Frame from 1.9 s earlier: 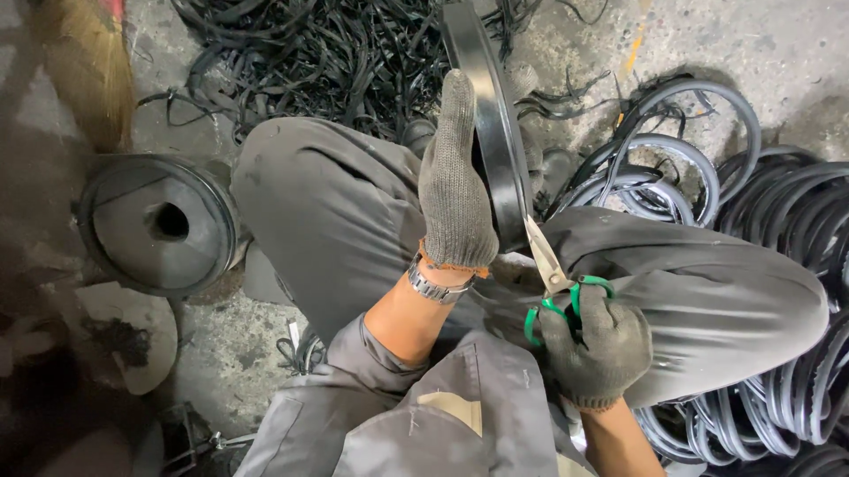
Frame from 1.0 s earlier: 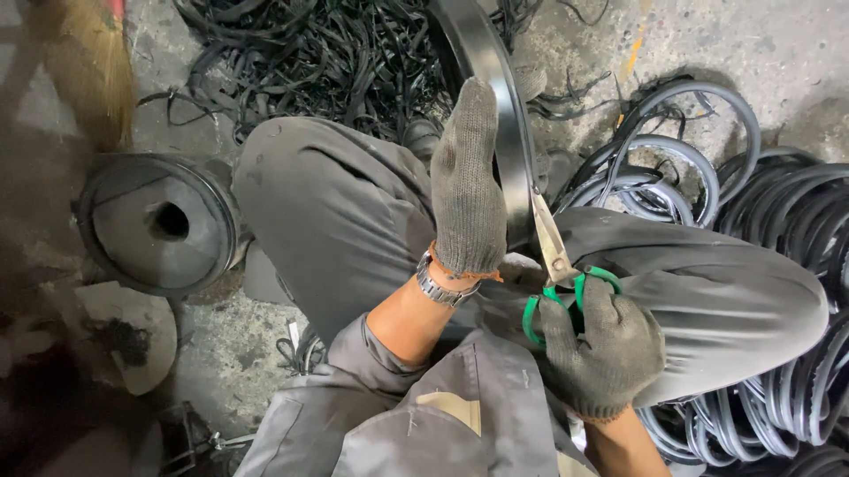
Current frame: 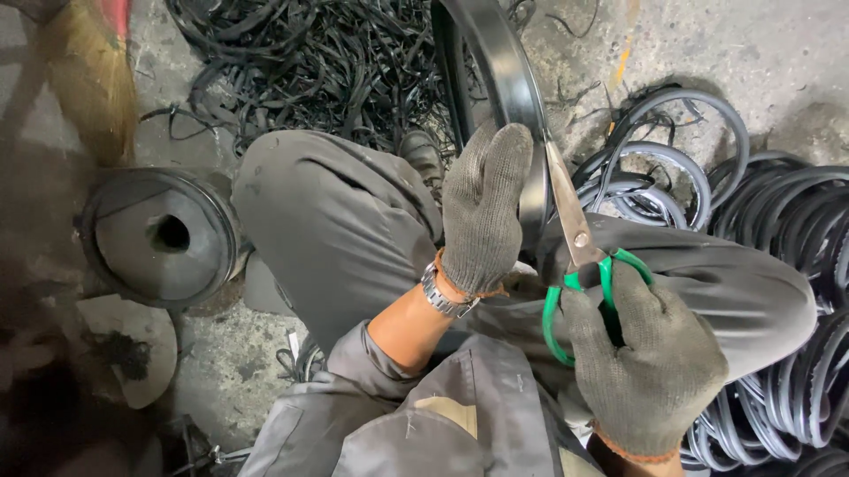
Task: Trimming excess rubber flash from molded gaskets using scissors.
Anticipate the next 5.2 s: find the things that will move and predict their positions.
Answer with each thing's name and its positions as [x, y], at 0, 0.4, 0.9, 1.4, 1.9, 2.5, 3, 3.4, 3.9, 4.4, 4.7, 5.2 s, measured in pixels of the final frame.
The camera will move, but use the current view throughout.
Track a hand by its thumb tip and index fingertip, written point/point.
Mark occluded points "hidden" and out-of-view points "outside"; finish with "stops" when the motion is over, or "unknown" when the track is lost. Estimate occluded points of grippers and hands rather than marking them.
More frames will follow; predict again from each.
black rubber ring gasket: [501, 111] [525, 130] [514, 141] [497, 171] [498, 125] [478, 130] [485, 130] [493, 124] [505, 115] [526, 126] [529, 132] [518, 153]
green-handled scissors: [581, 242] [640, 185] [620, 198] [567, 245] [555, 266] [542, 280] [544, 274] [547, 266] [568, 234] [626, 183] [623, 189] [563, 217]
left hand: [519, 150]/[527, 132] [544, 162]/[559, 156] [504, 157]/[526, 140] [453, 99]/[519, 107] [459, 84]/[518, 104] [424, 90]/[479, 88] [440, 110]/[479, 94] [460, 126]/[500, 124] [500, 129]/[530, 122] [538, 151]/[550, 149] [528, 159]/[541, 133] [470, 99]/[520, 111]
right hand: [570, 288]/[612, 257] [626, 214]/[624, 203] [579, 238]/[594, 217] [521, 282]/[558, 243] [548, 302]/[572, 286] [529, 308]/[563, 286] [528, 304]/[561, 293] [535, 301]/[560, 283] [557, 283]/[595, 257] [624, 222]/[643, 196] [613, 230]/[620, 204] [529, 268]/[555, 233]

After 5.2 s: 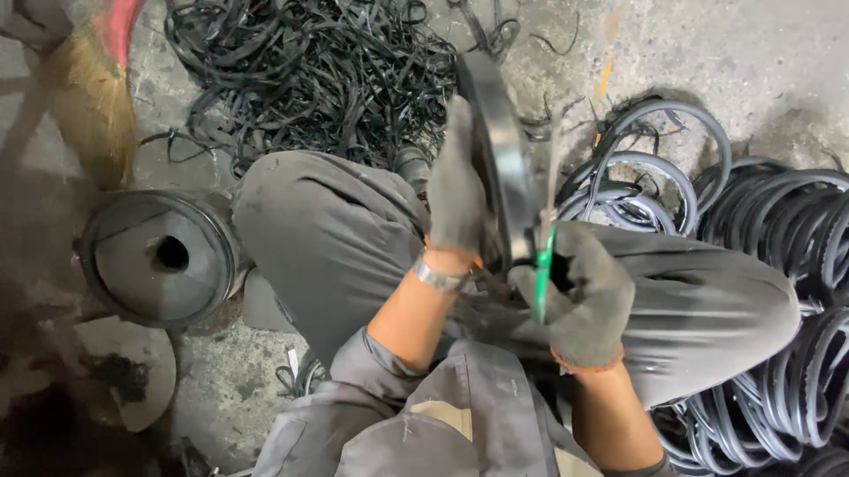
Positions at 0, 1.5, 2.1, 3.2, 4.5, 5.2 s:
black rubber ring gasket: [501, 162] [470, 144] [476, 139] [484, 138] [501, 144] [485, 140]
green-handled scissors: [548, 223] [534, 283] [535, 276] [533, 269] [574, 253] [543, 288]
left hand: [453, 112]/[501, 122] [427, 100]/[478, 114] [440, 122]/[459, 94] [455, 142]/[455, 105] [473, 140]/[495, 120] [443, 117]/[490, 117]
right hand: [517, 273]/[541, 238] [527, 307]/[556, 289] [522, 303]/[556, 285] [519, 301]/[551, 283] [574, 292]/[588, 259] [540, 317]/[564, 290]

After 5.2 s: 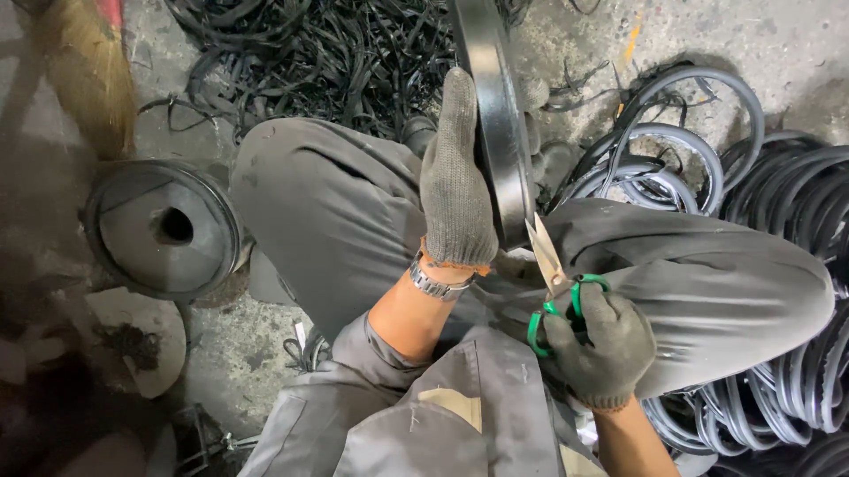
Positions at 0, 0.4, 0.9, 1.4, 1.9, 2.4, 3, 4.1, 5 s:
green-handled scissors: [557, 280] [555, 274] [572, 269] [556, 270] [557, 262] [561, 260] [558, 259] [567, 258] [582, 247]
left hand: [454, 96]/[506, 96] [454, 96]/[489, 81] [467, 98]/[520, 105] [457, 93]/[512, 116] [465, 141]/[489, 118] [451, 113]/[489, 92] [466, 116]/[486, 88] [484, 118]/[501, 83] [469, 128]/[485, 90]
right hand: [554, 310]/[580, 282] [543, 302]/[574, 288] [562, 305]/[586, 275] [544, 299]/[579, 274] [543, 294]/[581, 270] [548, 296]/[583, 267] [542, 295]/[581, 276] [562, 290]/[590, 264] [577, 279]/[590, 263]

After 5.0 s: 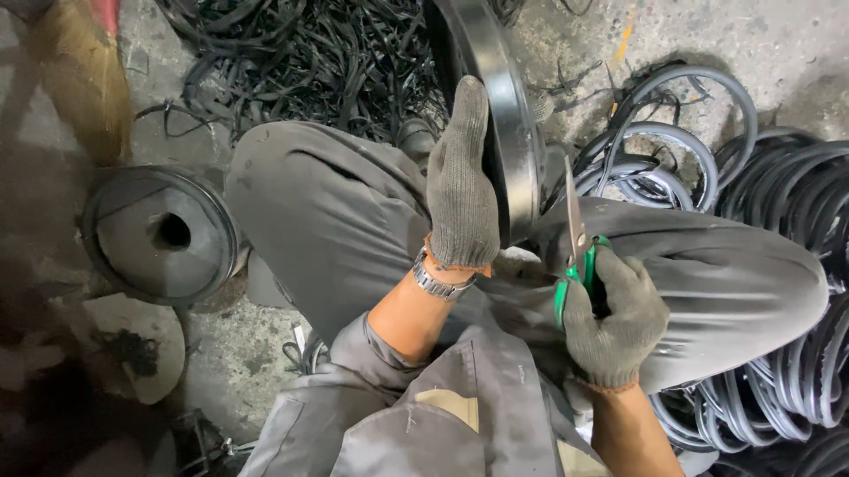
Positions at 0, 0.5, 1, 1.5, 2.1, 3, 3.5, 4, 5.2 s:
black rubber ring gasket: [499, 119] [493, 117] [500, 121] [505, 117] [512, 117] [481, 120] [493, 116] [507, 113] [491, 123]
green-handled scissors: [578, 244] [560, 260] [559, 260] [564, 251] [635, 201] [550, 269] [555, 258] [579, 235] [572, 244]
left hand: [462, 126]/[478, 87] [452, 102]/[493, 86] [460, 99]/[485, 72] [475, 116]/[486, 83] [496, 125]/[517, 100] [431, 114]/[443, 70] [467, 115]/[471, 76] [484, 132]/[495, 99] [462, 120]/[467, 81]
right hand: [573, 276]/[586, 260] [557, 292]/[583, 267] [546, 290]/[583, 267] [547, 284]/[584, 266] [615, 240]/[618, 220] [541, 299]/[572, 276] [542, 296]/[580, 269] [565, 278]/[582, 260] [561, 283]/[578, 263]

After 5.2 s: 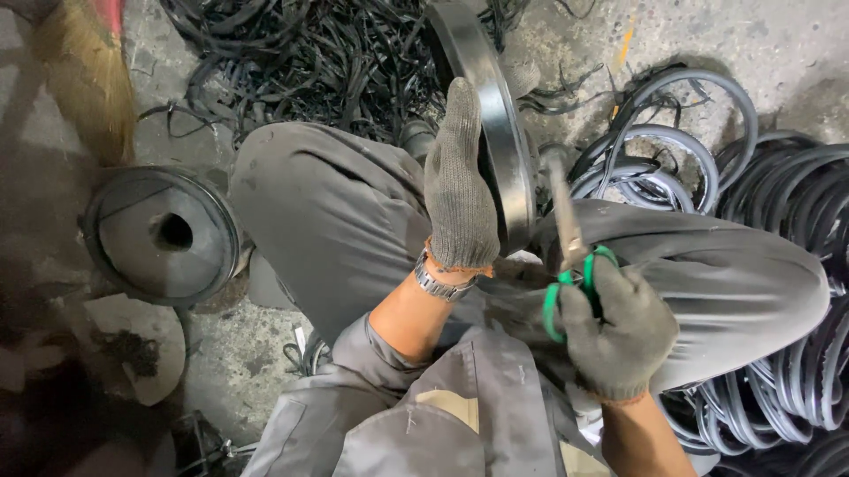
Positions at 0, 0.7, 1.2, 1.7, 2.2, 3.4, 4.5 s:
green-handled scissors: [573, 248] [560, 265] [550, 262] [555, 261] [578, 228] [581, 243] [558, 262]
left hand: [465, 125]/[470, 86] [450, 108]/[467, 70] [455, 106]/[454, 72] [463, 119]/[463, 77] [471, 128]/[480, 95] [465, 127]/[488, 96] [463, 122]/[465, 85]
right hand: [562, 287]/[580, 267] [552, 294]/[581, 268] [540, 290]/[572, 266] [538, 290]/[579, 278] [569, 264]/[591, 238] [568, 280]/[591, 265] [542, 299]/[584, 277]

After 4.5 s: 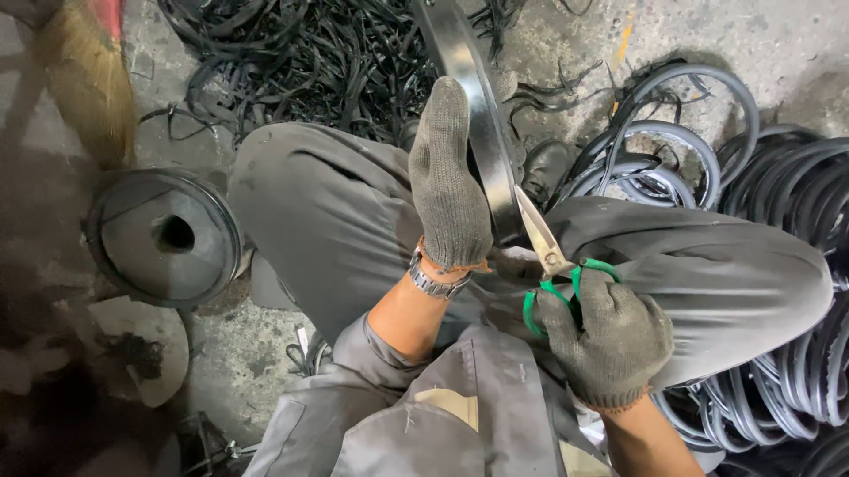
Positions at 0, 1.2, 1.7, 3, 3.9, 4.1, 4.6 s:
black rubber ring gasket: [480, 119] [487, 121] [492, 123] [489, 123] [478, 127] [487, 129] [530, 141]
green-handled scissors: [552, 260] [621, 169] [557, 266] [551, 259] [576, 244] [574, 237] [570, 238]
left hand: [451, 123]/[453, 85] [464, 132]/[493, 112] [455, 122]/[470, 88] [455, 116]/[467, 82] [436, 124]/[449, 84] [447, 124]/[465, 87] [588, 186]/[567, 154]
right hand: [537, 297]/[578, 274] [630, 191]/[613, 175] [554, 301]/[577, 278] [537, 296]/[576, 274] [573, 283]/[593, 248] [560, 274]/[579, 240] [520, 264]/[554, 249]

